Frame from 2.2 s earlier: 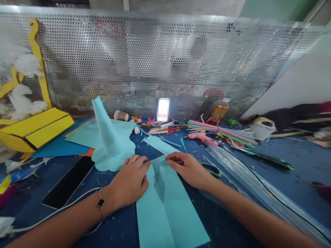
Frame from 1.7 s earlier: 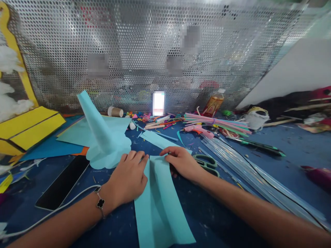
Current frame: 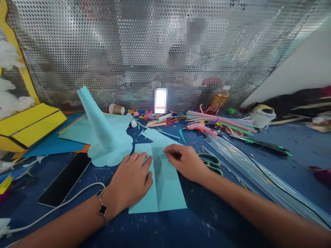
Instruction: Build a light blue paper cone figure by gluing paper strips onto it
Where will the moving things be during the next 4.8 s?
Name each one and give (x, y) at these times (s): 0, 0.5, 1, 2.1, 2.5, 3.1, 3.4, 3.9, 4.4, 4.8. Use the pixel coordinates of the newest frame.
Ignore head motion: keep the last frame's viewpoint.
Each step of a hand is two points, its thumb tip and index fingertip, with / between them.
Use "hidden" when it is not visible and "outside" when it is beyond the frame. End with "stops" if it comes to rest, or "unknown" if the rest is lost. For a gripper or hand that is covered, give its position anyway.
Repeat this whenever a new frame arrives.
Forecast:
light blue creased paper sheet: (163, 179) (161, 178) (164, 179) (166, 167) (169, 169) (176, 170) (191, 165) (164, 192) (160, 191) (161, 190)
left hand: (150, 170)/(152, 157) (150, 169)/(152, 155) (150, 171)/(153, 160) (153, 174)/(155, 161) (157, 179)/(160, 170) (158, 191)/(162, 188) (158, 191)/(162, 189) (154, 179)/(162, 171) (148, 194)/(147, 193) (147, 204)/(149, 199)
right hand: (168, 155)/(163, 155) (167, 159)/(164, 159) (174, 168)/(167, 167) (171, 167)/(165, 163) (174, 166)/(169, 166) (184, 176)/(171, 175) (195, 170)/(184, 170) (183, 187)/(167, 177) (171, 214)/(169, 194) (176, 206)/(175, 196)

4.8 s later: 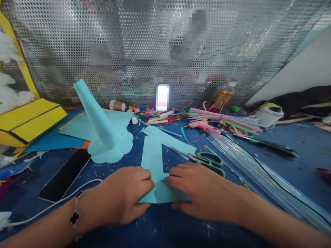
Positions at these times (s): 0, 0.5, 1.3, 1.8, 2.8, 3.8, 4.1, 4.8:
light blue creased paper sheet: (161, 189) (160, 186) (154, 181) (150, 184) (151, 183) (151, 184) (150, 184) (160, 177)
left hand: (146, 202)/(148, 197) (147, 198)/(155, 201) (140, 180)/(145, 184) (142, 209)/(150, 193) (139, 211)/(150, 190) (133, 212)/(139, 191) (114, 212)/(122, 194) (156, 185)/(153, 186)
right hand: (176, 206)/(175, 194) (173, 197)/(175, 196) (164, 185)/(160, 179) (172, 191)/(160, 182) (174, 192)/(161, 181) (194, 201)/(172, 187) (208, 196)/(185, 186) (166, 182)/(168, 184)

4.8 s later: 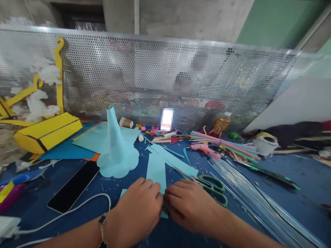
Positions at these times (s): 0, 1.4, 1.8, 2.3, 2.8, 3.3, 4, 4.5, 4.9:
light blue creased paper sheet: (163, 197) (163, 175) (161, 174) (162, 188) (163, 191) (163, 190) (165, 160) (164, 182) (165, 163)
left hand: (159, 205)/(156, 205) (152, 180)/(150, 185) (150, 178)/(149, 183) (153, 188)/(158, 190) (157, 190)/(158, 197) (153, 186)/(155, 193) (146, 165)/(147, 163) (157, 184)/(156, 191) (143, 162)/(145, 163)
right hand: (169, 202)/(171, 205) (251, 203)/(252, 208) (241, 181)/(243, 187) (164, 190)/(168, 194) (165, 191)/(168, 195) (168, 187)/(168, 191) (190, 165)/(188, 169) (168, 184)/(169, 189) (195, 162)/(193, 167)

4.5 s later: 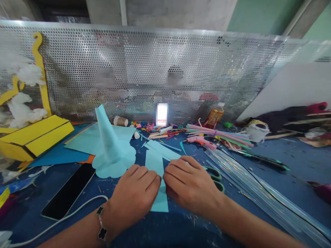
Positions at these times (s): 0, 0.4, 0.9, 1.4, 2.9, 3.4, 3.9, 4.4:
light blue creased paper sheet: (162, 177) (162, 158) (160, 170) (162, 173) (157, 169) (160, 190) (164, 189) (168, 189)
left hand: (155, 180)/(155, 187) (139, 159)/(141, 160) (150, 174)/(154, 172) (150, 174)/(153, 179) (140, 166)/(148, 153) (133, 188)/(143, 189) (151, 188)/(153, 189) (152, 199)/(159, 201)
right hand: (166, 178)/(167, 183) (192, 154)/(190, 159) (170, 172)/(167, 175) (170, 174)/(166, 177) (184, 174)/(167, 162) (184, 195)/(176, 193) (180, 193)/(181, 193) (181, 188)/(181, 185)

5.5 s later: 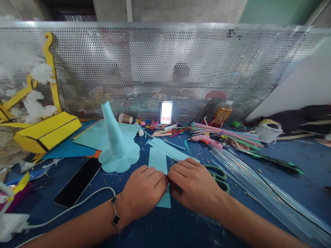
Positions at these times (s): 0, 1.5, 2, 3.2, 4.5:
light blue creased paper sheet: (168, 178) (169, 173) (168, 174) (169, 166) (166, 184)
left hand: (165, 180)/(160, 189) (159, 177)/(163, 178) (157, 173)/(159, 178) (154, 167)/(157, 167) (149, 188)/(149, 188)
right hand: (172, 182)/(173, 184) (175, 175)/(174, 180) (178, 172)/(175, 177) (184, 163)/(179, 162) (184, 185)/(179, 185)

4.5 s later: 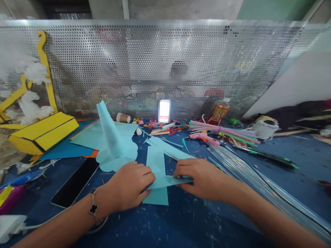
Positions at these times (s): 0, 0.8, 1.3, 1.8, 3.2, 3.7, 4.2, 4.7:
light blue creased paper sheet: (163, 182) (164, 186) (164, 185) (163, 181) (164, 158) (163, 171) (168, 182) (169, 207)
left hand: (147, 186)/(147, 186) (153, 185)/(155, 182) (161, 192)/(158, 190) (162, 181)/(157, 191) (141, 159)/(144, 162) (158, 168)/(159, 155) (163, 172)/(162, 166) (163, 187)/(159, 173)
right hand: (181, 182)/(176, 183) (178, 188)/(178, 188) (170, 192)/(174, 190) (169, 184)/(170, 186) (184, 157)/(181, 160) (166, 170)/(162, 162) (163, 178)/(155, 179) (167, 166)/(164, 159)

